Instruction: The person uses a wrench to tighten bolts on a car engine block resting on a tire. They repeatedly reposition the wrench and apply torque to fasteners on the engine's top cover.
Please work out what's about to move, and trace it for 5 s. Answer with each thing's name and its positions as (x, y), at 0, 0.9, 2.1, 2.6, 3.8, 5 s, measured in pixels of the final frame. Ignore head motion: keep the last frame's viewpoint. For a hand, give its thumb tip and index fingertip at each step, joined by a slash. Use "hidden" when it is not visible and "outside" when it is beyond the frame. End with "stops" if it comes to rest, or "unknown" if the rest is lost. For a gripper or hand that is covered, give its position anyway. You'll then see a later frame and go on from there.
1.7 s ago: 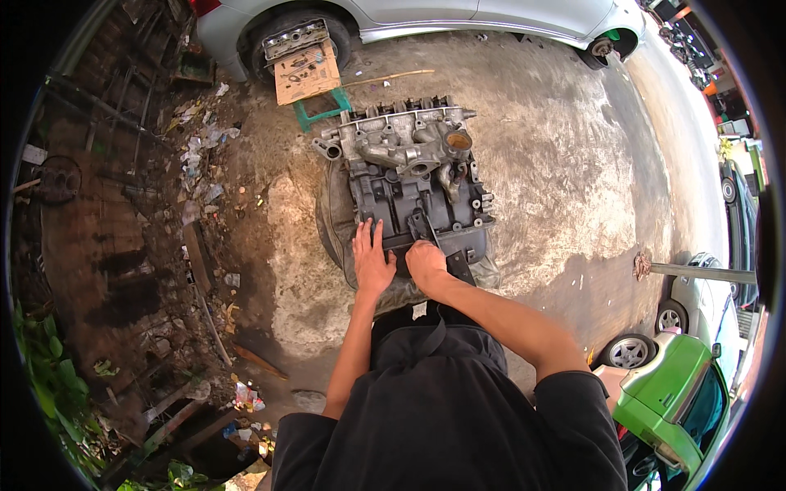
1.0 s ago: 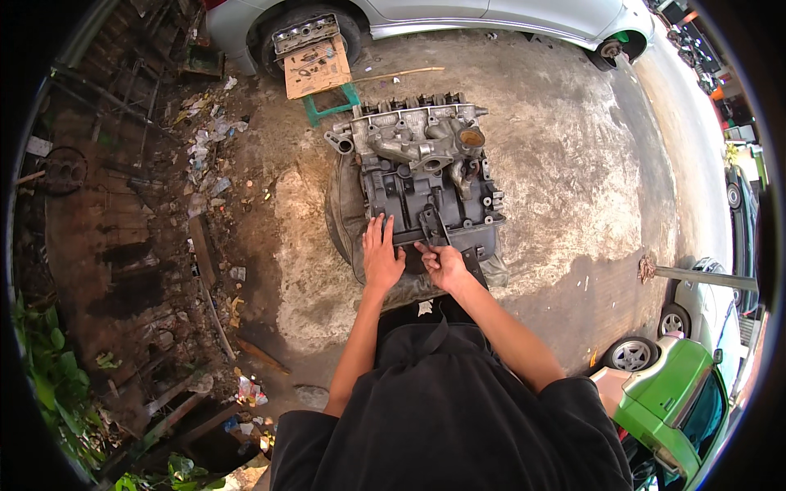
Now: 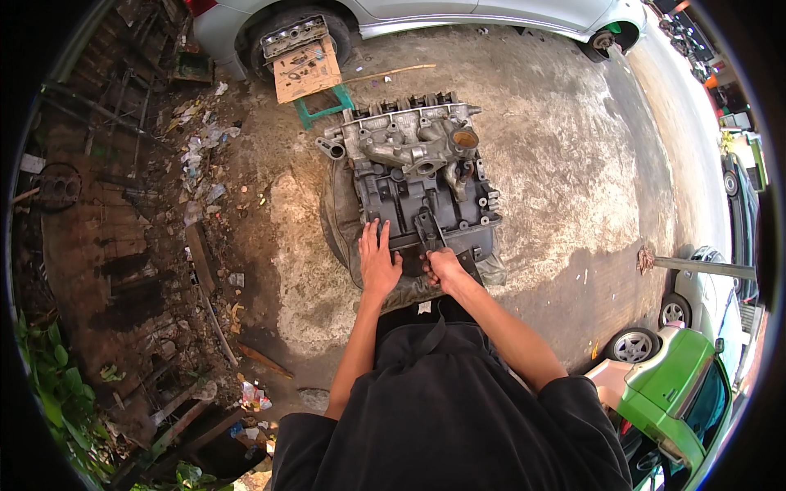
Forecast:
small steel wrench: (426, 257) (445, 242) (441, 248) hidden (446, 242) (434, 244)
right hand: (428, 253)/(422, 259) (442, 241)/(452, 251) (439, 243)/(440, 252) (438, 242)/(446, 239) (444, 244)/(449, 243) (423, 244)/(430, 239)

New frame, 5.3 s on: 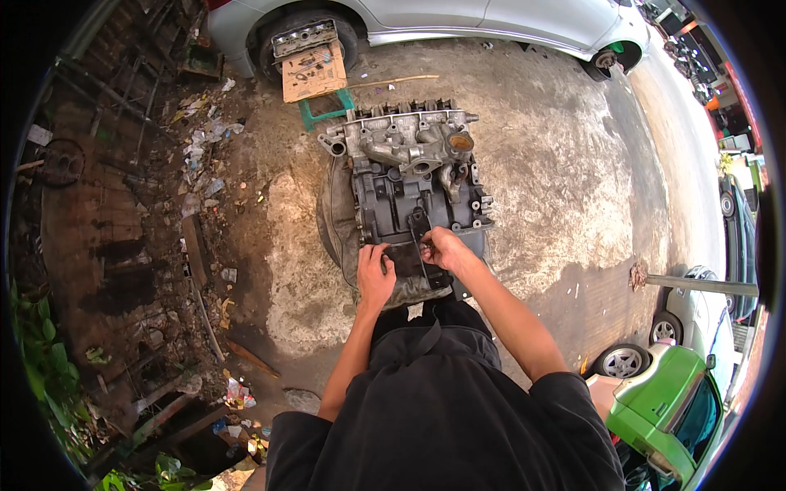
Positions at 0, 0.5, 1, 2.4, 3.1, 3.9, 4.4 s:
black metal mounting bracket: (424, 249) (428, 261) (433, 259) (411, 254) (401, 245) (400, 242) (390, 245)
small steel wrench: (424, 245) (422, 248) (422, 244) hidden (439, 231) (434, 239) hidden
left hand: (386, 262)/(386, 246) (423, 264)/(425, 260) (423, 268)/(416, 262) (390, 247)/(371, 224) stops
right hand: (422, 237)/(422, 240) (421, 241)/(423, 242) (418, 239)/(422, 240) (420, 242)/(424, 242) (437, 237)/(440, 231) (433, 237)/(433, 235) (414, 250)/(419, 244)

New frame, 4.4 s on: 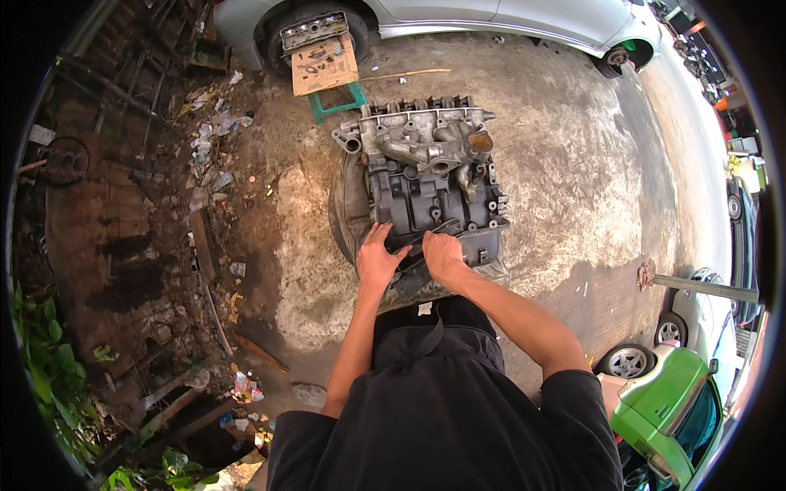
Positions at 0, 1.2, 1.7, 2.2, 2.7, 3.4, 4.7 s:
right hand: (429, 249)/(434, 242) (435, 251)/(437, 244) (451, 256)/(455, 248) (445, 253)/(448, 245) (441, 253)/(443, 244) (440, 253)/(444, 240) (453, 245)/(456, 251)

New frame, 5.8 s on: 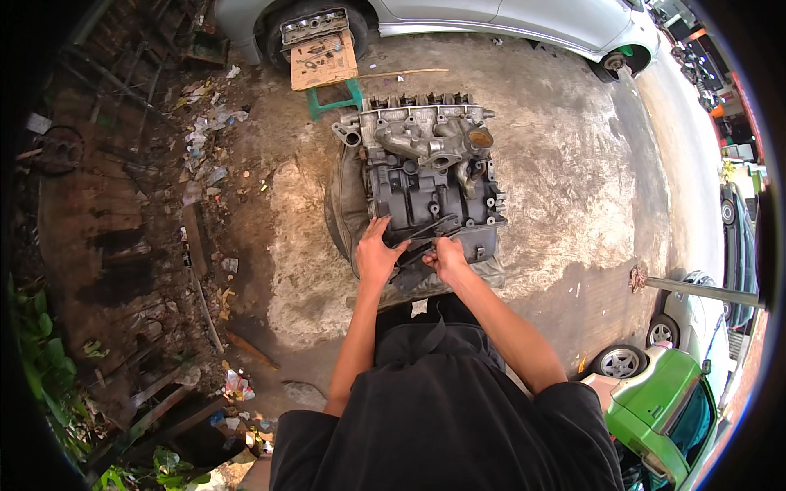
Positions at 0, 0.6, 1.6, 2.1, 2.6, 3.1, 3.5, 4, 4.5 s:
right hand: (436, 242)/(435, 240) (444, 244)/(449, 247) (447, 238)/(447, 244) (427, 250)/(428, 243) (435, 238)/(434, 242) (438, 241)/(432, 247) (448, 249)/(457, 250) stops

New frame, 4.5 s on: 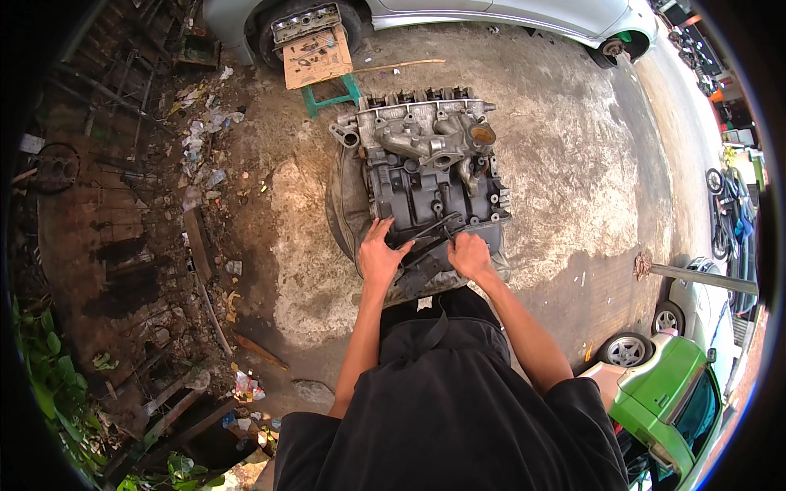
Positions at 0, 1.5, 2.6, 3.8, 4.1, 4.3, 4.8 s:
right hand: (449, 244)/(459, 248) (446, 234)/(448, 231) (454, 251)/(458, 234) (454, 233)/(456, 230) (448, 234)/(449, 227) (450, 239)/(450, 225) (461, 243)/(465, 231)

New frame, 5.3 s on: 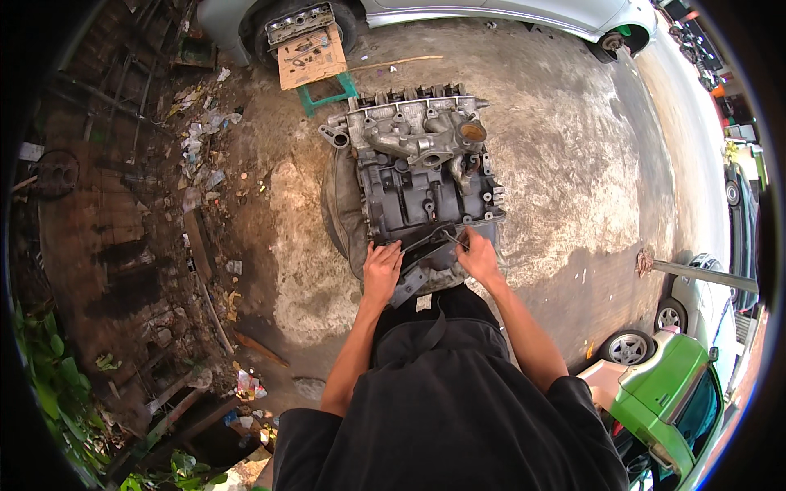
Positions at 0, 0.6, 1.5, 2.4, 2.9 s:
black metal mounting bracket: (422, 254) (416, 252) (421, 252) (397, 193) (402, 191)
small steel wrench: (457, 239) (436, 232) (466, 238) (468, 232) (465, 230)
left hand: (402, 255)/(400, 246) (400, 250)/(397, 244) (397, 262)/(396, 257) (384, 212)/(382, 210) (390, 217)/(388, 220)
right hand: (459, 246)/(462, 239) (427, 240)/(442, 234) (457, 242)/(468, 241) (461, 238)/(466, 240) (457, 236)/(459, 240)

